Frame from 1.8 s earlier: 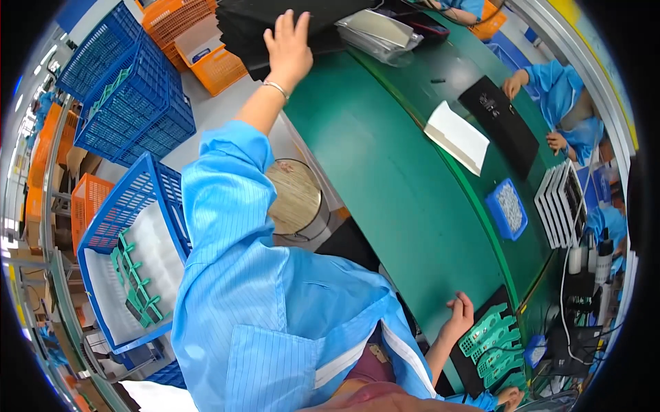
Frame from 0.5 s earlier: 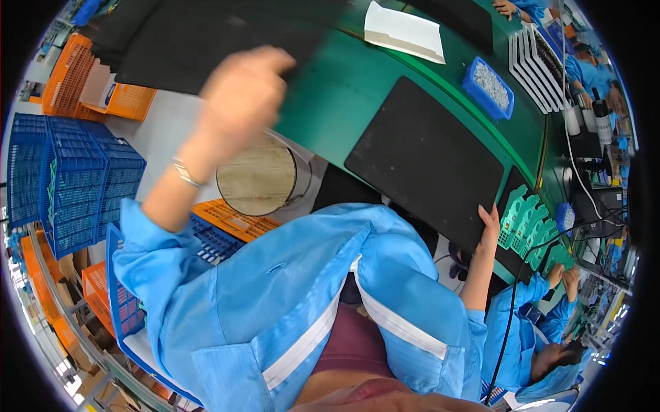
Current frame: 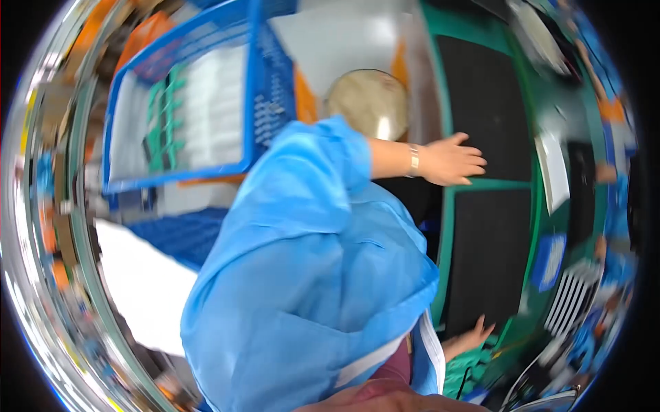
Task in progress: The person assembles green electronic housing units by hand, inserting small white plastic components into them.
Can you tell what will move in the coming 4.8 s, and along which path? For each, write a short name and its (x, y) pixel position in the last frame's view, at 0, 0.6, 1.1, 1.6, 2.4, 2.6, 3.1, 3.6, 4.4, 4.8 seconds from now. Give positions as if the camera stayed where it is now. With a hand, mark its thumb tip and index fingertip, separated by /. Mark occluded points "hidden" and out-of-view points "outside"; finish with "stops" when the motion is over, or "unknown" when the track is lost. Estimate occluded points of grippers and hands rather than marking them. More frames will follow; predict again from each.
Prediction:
black work mat: (488, 257) (483, 237) (446, 186) stops
black work mat: (483, 108) (472, 88) stops
pair of green housings: (163, 139) (159, 140) (157, 141) (130, 128) (374, 110) (448, 189) (493, 268) stops
pair of green housings: (165, 103) (165, 103) (165, 103) (166, 100) (167, 96) (162, 93) (154, 25) (486, 200) (488, 209) (484, 216)
left hand: (467, 183)/(481, 171) (216, 68)/(223, 61) (184, 145)/(184, 145) (140, 108)/(135, 96) (175, 107)/(175, 98) (174, 105)/(174, 104) (128, 28)/(123, 20) (507, 192)/(515, 191) (487, 184)/(508, 169) (494, 188)/(512, 170)
right hand: (483, 318)/(493, 321) (497, 284)/(509, 279) (422, 190)/(421, 178) (267, 115)/(254, 100) (388, 112)/(393, 103) (468, 182)/(473, 175) (510, 265)/(512, 271) (489, 288)/(495, 284) (491, 238)/(510, 232) (491, 210)/(499, 200)

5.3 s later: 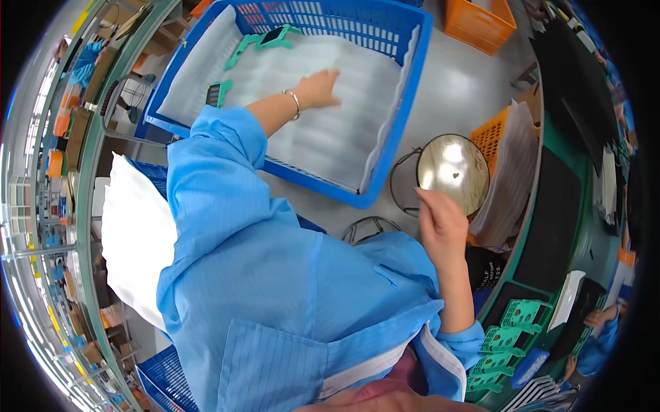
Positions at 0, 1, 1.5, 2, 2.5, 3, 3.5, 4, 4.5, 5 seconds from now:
green plastic housing: (218, 94) (215, 91) (219, 86) (302, 86) (308, 87) (308, 79) (475, 219) (539, 272) (549, 277) (549, 275)
green plastic housing: (276, 37) (276, 37) (276, 37) (276, 37) (285, 40) (316, 50) (554, 212) (558, 252) (552, 251) (553, 245)
blue plastic crate: (299, 98) (290, 97) (296, 88) (297, 93) (310, 84) (307, 84) (313, 83) (313, 83) (313, 83) (297, 88)
left hand: (341, 101)/(343, 73) (225, 95)/(220, 81) (228, 90)/(228, 86) (323, 86)/(325, 87) (305, 56)/(307, 56) (332, 66)/(332, 66) (509, 191)/(526, 185) (574, 195)/(589, 192) (331, 102)/(330, 75) (271, 56)/(269, 46)
right hand: (424, 207)/(419, 192) (359, 174)/(349, 160) (356, 176)/(347, 160) (356, 173)/(347, 159) (352, 173)/(345, 159) (350, 177)/(343, 164) (497, 205)/(523, 196) (564, 256)/(561, 266) (565, 223)/(570, 220) (380, 145)/(373, 130)

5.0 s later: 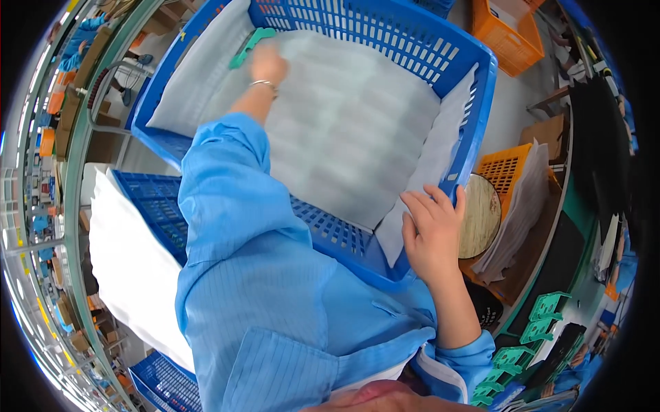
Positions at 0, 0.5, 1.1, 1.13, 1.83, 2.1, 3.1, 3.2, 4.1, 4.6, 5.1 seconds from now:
green plastic housing: (250, 46) (254, 44) (244, 2) outside (492, 188) (528, 243) (560, 274) stops
white foam sheet: (330, 124) (330, 124) (338, 111) (339, 114) (279, 96) (279, 96) (220, 51) (152, 44) (127, 239) (113, 242) (113, 242)
blue plastic crate: (320, 124) (355, 112) (341, 118) (339, 121) (331, 134) stops
left hand: (281, 59)/(280, 46) (238, 66)/(233, 57) (221, 3)/outside outside (407, 147)/(401, 123) (423, 150)/(420, 129) (152, 13)/(149, 6) (65, 100)/(61, 91) (168, 314)/(174, 322) (312, 162)/(305, 146) (314, 164)/(318, 162)
right hand: (415, 217)/(411, 200) (413, 223)/(412, 202) (406, 219)/(401, 200) (406, 217)/(401, 199) (473, 213)/(469, 167) (516, 243)/(514, 219) (515, 255)/(530, 239) (514, 259)/(527, 242) (517, 260)/(520, 247) (515, 264)/(520, 250) (517, 270)/(522, 259)

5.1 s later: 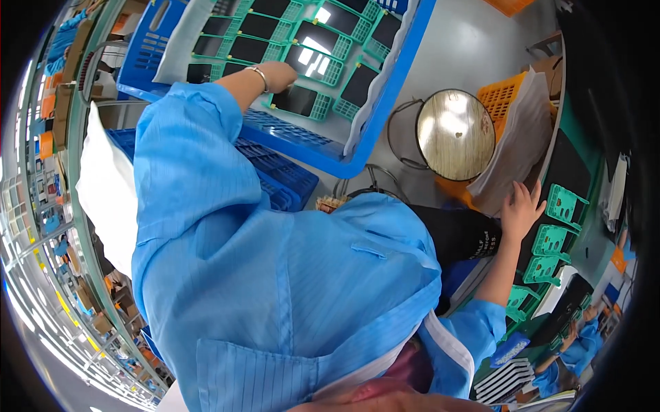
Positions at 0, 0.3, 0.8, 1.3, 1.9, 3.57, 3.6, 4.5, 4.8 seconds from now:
green plastic housing: (357, 91) (357, 89) (339, 60) (601, 133) (585, 205) (570, 250) stops
white sheet of grey stickers: (555, 291) (555, 291) (555, 291) (555, 291) (550, 275) (470, 317) (470, 316) (475, 311) (476, 308)
left hand: (279, 86)/(284, 84) (341, 93)/(338, 84) (328, 48)/(335, 48) (564, 114)/(578, 91) (574, 206)/(580, 204) (485, 329)/(487, 329) (486, 330)/(487, 330) (491, 324)/(491, 327) (491, 319)/(493, 322)
right hand: (513, 194)/(517, 181) (514, 198)/(516, 184) (509, 193)/(509, 180) (546, 207)/(550, 205) (548, 298)/(556, 298) (442, 345)/(444, 345) (442, 345)/(444, 344) (453, 357)/(452, 357) (459, 352)/(459, 351)

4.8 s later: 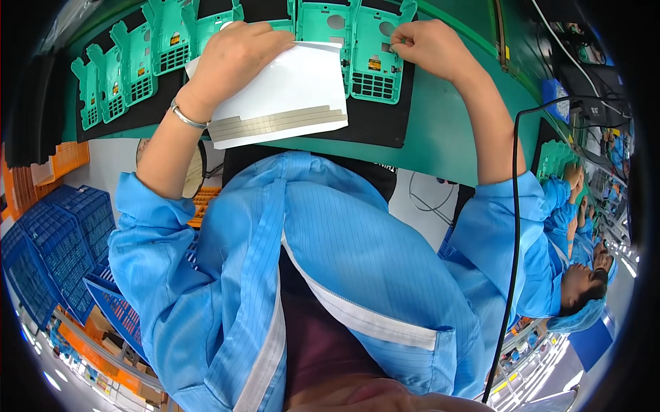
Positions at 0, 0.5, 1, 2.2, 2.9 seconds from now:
white sheet of grey stickers: (276, 95) (278, 95) (279, 95) (336, 138) (335, 139)
left hand: (284, 48)/(290, 39) (283, 50)/(287, 41) (286, 48)/(288, 40) (364, 99)/(361, 82) (363, 99)/(361, 82)

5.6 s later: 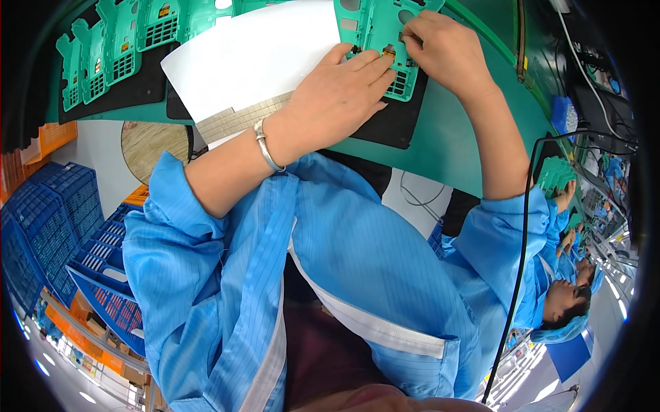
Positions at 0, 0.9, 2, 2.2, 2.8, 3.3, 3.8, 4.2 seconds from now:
white sheet of grey stickers: (253, 70) (257, 69) (239, 56) (230, 54) (229, 51) (230, 50) hidden hidden
small grey sticker: hidden hidden (318, 74) (311, 75) (309, 69) (342, 56) (352, 24) (355, 23)
right hand: (413, 35)/(414, 33) (355, 83)/(351, 73) (335, 82)/(334, 75) (327, 79)/(327, 74) (324, 65)/(323, 61) (354, 53)/(357, 50) (365, 15)/(367, 16) (365, 20)/(368, 18)

